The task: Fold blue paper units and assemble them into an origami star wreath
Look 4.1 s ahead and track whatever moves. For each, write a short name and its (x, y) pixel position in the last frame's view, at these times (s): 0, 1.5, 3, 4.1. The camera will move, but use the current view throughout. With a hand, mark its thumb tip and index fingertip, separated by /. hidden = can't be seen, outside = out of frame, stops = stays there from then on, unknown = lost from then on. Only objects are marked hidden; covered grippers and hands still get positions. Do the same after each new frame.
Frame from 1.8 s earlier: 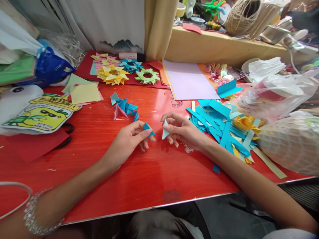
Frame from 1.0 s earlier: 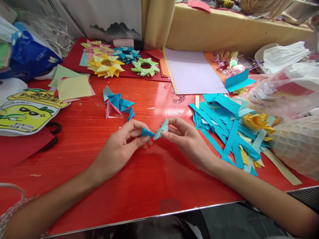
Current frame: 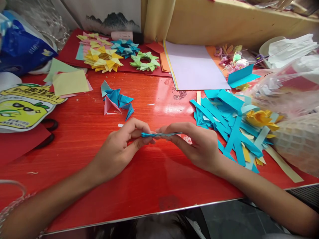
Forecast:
blue folded paper unit: (147, 135) (149, 137) (147, 143) (146, 146)
pale blue folded paper unit: (168, 135) (166, 137) (162, 146) (160, 151)
left hand: (152, 137)/(149, 135) (149, 139)/(152, 137) (161, 152)/(152, 156) (161, 155)/(153, 160)
right hand: (166, 136)/(161, 137) (168, 137)/(160, 139) (125, 101)/(126, 99) unknown

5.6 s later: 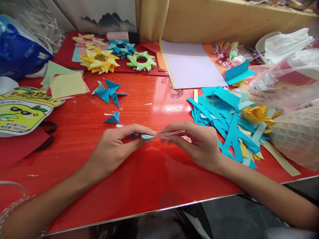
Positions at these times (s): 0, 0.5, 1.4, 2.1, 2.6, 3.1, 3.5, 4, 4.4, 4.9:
blue folded paper unit: (136, 136) (136, 137) (145, 152) (143, 164) (138, 164) (150, 148) (153, 148) (152, 150) stops
pale blue folded paper unit: (147, 137) (148, 134) (149, 135) (145, 144) (137, 141) hidden hidden hidden hidden hidden
pink folded paper unit: (170, 133) (170, 132) (166, 132) (165, 149) (159, 144) (142, 126) (146, 132) (147, 134) (148, 135) (149, 136)
blue folded paper unit: (113, 119) (113, 119) (113, 119) (113, 119) (132, 109) (166, 125) (169, 130) (168, 135) stops
left hand: (153, 139)/(157, 136) (153, 140)/(156, 139) (156, 144)/(157, 147) (161, 153)/(160, 159) (153, 148)/(153, 152) (151, 134)/(151, 133) (153, 140)/(154, 141) (154, 142)/(153, 142) (151, 142)/(154, 142) (151, 144)/(153, 142)
right hand: (166, 137)/(162, 135) (167, 136)/(163, 134) (156, 136)/(162, 150) (141, 124)/(142, 118) (131, 111)/(136, 112) (163, 130)/(163, 127) (168, 134)/(163, 134) (168, 138)/(163, 138) (168, 139)/(164, 135) (169, 137)/(164, 136)

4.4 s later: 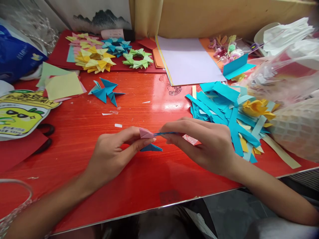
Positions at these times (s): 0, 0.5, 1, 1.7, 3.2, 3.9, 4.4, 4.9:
blue folded paper unit: (151, 148) (152, 149) (150, 150) (151, 153) (141, 175) (141, 171) (149, 158) (152, 145)
pale blue folded paper unit: hidden hidden hidden hidden (135, 162) (134, 157) (137, 149) (138, 141)
pink folded paper unit: (146, 133) (147, 134) (147, 134) (150, 136) (137, 138) (136, 135) (134, 130) (132, 130)
blue folded paper unit: (167, 133) (167, 132) (165, 132) (165, 134) (156, 139) (155, 134) (147, 122) (138, 116)
blue folded paper unit: (114, 98) (114, 98) (114, 98) (114, 98) (114, 98) (114, 98) (133, 106) (153, 107)
left hand: (150, 140)/(152, 140) (150, 142)/(152, 140) (150, 142)/(152, 139) (152, 144)/(153, 142) (151, 146)/(146, 158) (150, 141)/(144, 154) (149, 132)/(146, 132) (142, 123)/(140, 132)
right hand: (166, 136)/(162, 132) (167, 134)/(162, 133) (165, 135)/(161, 132) (163, 137)/(158, 135) (71, 81)/(90, 80) (108, 85)/(111, 88) (131, 111)/(131, 105) (151, 101)/(151, 107)

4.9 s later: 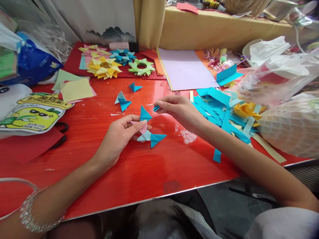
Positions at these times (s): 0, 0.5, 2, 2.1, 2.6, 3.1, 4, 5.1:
blue folded paper unit: (157, 139) (161, 141) hidden hidden hidden hidden hidden (164, 137)
pale blue folded paper unit: (145, 136) (150, 139) hidden hidden hidden hidden hidden (153, 137)
blue folded paper unit: (145, 115) (151, 121) (146, 130) (146, 130) (146, 131) (146, 129) (146, 129) (148, 127)
blue folded paper unit: (157, 108) (164, 113) (169, 121) (169, 121) (173, 131) (173, 128) (172, 130) (171, 123)
left hand: (149, 120)/(146, 129) (156, 130)/(155, 126) (153, 131)/(158, 126) (152, 131)/(158, 126) (149, 130)/(159, 125) (150, 131)/(160, 125) (151, 131)/(160, 126) (153, 132)/(154, 125)
right hand: (156, 102)/(156, 107) (161, 118)/(165, 115) (167, 126)/(164, 127) (167, 126)/(164, 127) (173, 129)/(157, 137) (171, 127)/(164, 126) (173, 127)/(163, 129) (165, 127)/(164, 131)

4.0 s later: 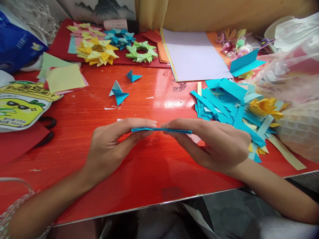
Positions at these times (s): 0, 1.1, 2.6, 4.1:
blue folded paper unit: hidden (164, 140) (155, 157) (170, 130)
pale blue folded paper unit: hidden (150, 140) (139, 153) (160, 136)
pink folded paper unit: hidden hidden (137, 141) (147, 134)
blue folded paper unit: (142, 129) (145, 126) (138, 121) (132, 125)
blue folded paper unit: (174, 131) (173, 121) (153, 117) (141, 116)
pale blue folded paper unit: (116, 88) (116, 88) (105, 96) (169, 110)
left hand: (148, 132)/(159, 126) (151, 133)/(152, 124) (150, 125)/(151, 135) (149, 126)/(146, 126)
right hand: (175, 128)/(163, 131) (165, 128)/(164, 132) (98, 82)/(110, 91) (162, 114)/(162, 117)

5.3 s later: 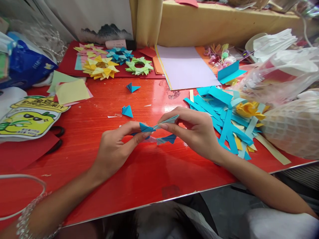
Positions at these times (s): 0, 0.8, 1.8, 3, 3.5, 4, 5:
blue folded paper unit: (170, 139) (171, 140) (170, 144) (168, 147) (170, 149) (171, 150) (171, 168)
pale blue folded paper unit: (160, 141) (160, 142) (159, 146) (157, 148) (160, 152) (162, 156) (159, 173)
pink folded paper unit: (150, 139) (151, 141) (150, 142) (148, 145) (150, 148) (150, 152) (147, 166)
blue folded paper unit: (135, 133) (135, 135) hidden (145, 139) (147, 142) (147, 143) (143, 155)
blue folded paper unit: (145, 128) (147, 129) (147, 130) (148, 129) (149, 131) (148, 129) (144, 138)
pale blue folded paper unit: (168, 121) (168, 121) (166, 122) (167, 129) (166, 126) (159, 127) (157, 139)
left hand: (149, 133)/(149, 132) (150, 134)/(151, 133) (147, 133)/(152, 136) (147, 133)/(151, 135) (150, 136)/(153, 140) (152, 135)/(153, 139) (157, 145)/(153, 148)
right hand: (160, 126)/(158, 126) (160, 126)/(159, 127) (159, 128)/(160, 129) (162, 131)/(161, 132) (156, 132)/(157, 130) (156, 126)/(157, 134) (139, 117)/(125, 100)

